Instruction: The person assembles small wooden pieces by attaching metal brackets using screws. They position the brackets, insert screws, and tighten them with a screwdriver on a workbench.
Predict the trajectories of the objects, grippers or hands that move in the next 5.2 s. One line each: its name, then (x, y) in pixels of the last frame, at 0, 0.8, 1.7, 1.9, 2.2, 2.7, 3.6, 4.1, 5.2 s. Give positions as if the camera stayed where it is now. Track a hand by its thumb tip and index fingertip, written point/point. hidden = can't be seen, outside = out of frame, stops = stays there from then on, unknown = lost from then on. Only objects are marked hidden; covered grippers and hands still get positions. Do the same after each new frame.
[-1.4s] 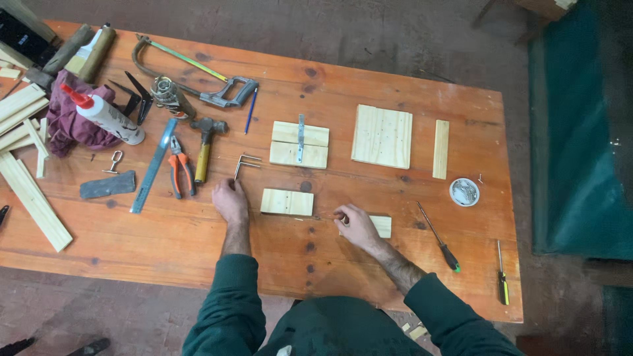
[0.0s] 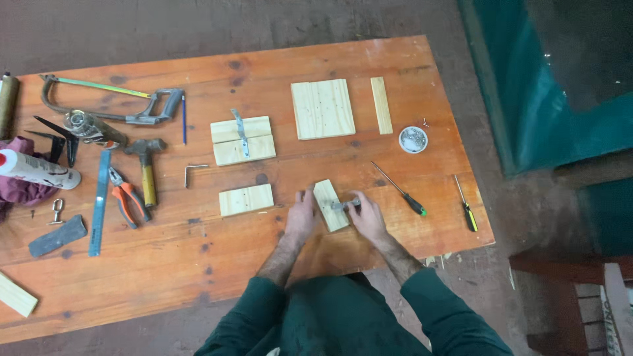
left hand: (319, 214)/(313, 186) (337, 224)/(328, 192) (337, 221)/(330, 195) (336, 222)/(330, 196) (336, 222)/(330, 195) (335, 222)/(329, 196) (393, 185)/(394, 181) (406, 151)/(410, 150) (384, 144)/(387, 140)
right hand: (348, 204)/(348, 193) (337, 197)/(337, 193) (334, 197)/(333, 194) (333, 198)/(333, 194) (334, 197)/(334, 194) (334, 200)/(334, 192) (401, 180)/(401, 176) (416, 165)/(417, 160) (395, 203)/(403, 197)

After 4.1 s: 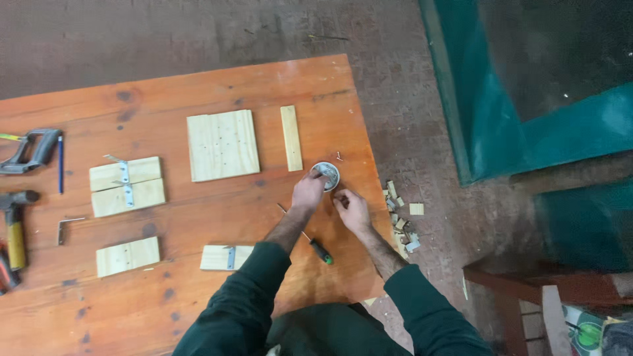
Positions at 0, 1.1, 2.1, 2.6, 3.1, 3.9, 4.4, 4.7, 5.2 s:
small wooden block: (226, 258) (226, 258) (241, 252) stops
metal L-bracket: (231, 255) hidden (238, 245) (238, 243) (236, 245) stops
screwdriver with black and green handle: (311, 240) (309, 235) (288, 235) (275, 251) (241, 258) (226, 255) (220, 252) (225, 247) (210, 257)
left hand: (324, 184)/(329, 182) (277, 191)/(282, 186) (240, 245)/(239, 239) stops
right hand: (334, 199)/(335, 194) (307, 243)/(318, 236) (287, 245)/(291, 240) (280, 258)/(281, 250) (254, 261)/(256, 254) (243, 250)/(239, 251) (229, 244)/(236, 248) (231, 248)/(235, 239) (211, 253)/(217, 238)

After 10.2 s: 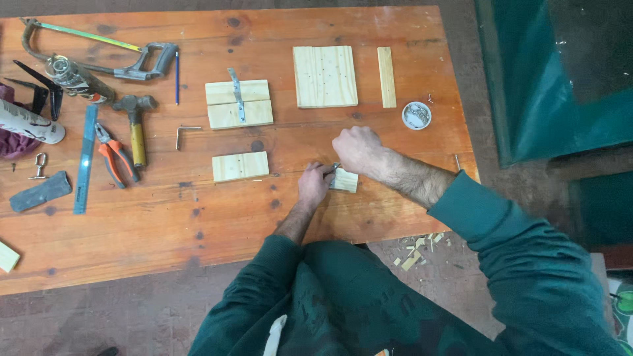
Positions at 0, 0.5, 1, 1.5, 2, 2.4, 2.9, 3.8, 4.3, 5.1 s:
right hand: (347, 157)/(347, 152) (347, 158)/(346, 155) (344, 157)/(344, 154) (338, 155)/(338, 154) (334, 160)/(334, 157) (330, 158)/(332, 148) (330, 163)/(336, 149) (335, 162)/(343, 150) (341, 160)/(342, 153) (340, 158)/(344, 155)

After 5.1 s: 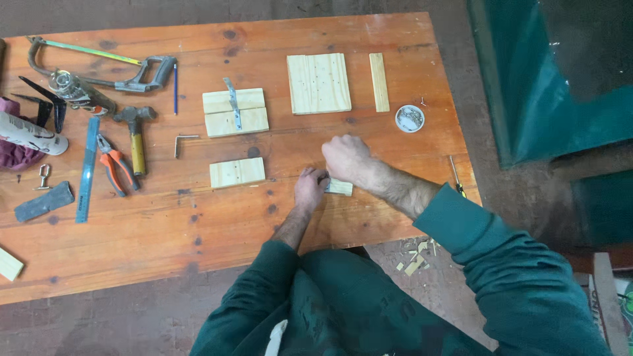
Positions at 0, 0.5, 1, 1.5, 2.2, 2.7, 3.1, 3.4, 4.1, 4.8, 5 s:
right hand: (331, 161)/(336, 158) (332, 164)/(333, 160) (328, 162)/(329, 161) (326, 169)/(325, 162) (332, 167)/(334, 172) (330, 171)/(329, 168) (318, 174)/(322, 181) (326, 171)/(325, 168) (320, 166)/(322, 167) stops

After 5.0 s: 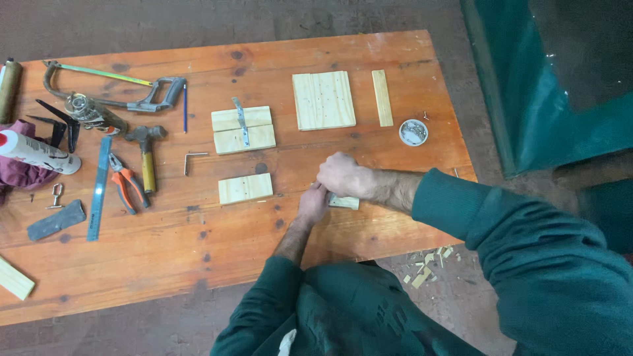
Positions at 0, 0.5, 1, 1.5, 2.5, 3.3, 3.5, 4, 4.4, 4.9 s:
right hand: (331, 180)/(332, 185) (330, 181)/(334, 182) (336, 179)/(338, 179) (335, 182)/(334, 184) (331, 177)/(333, 169) (333, 171)/(334, 172) (335, 174)/(337, 175) (335, 176)/(337, 182) (319, 182)/(326, 175) (333, 179)/(332, 181)

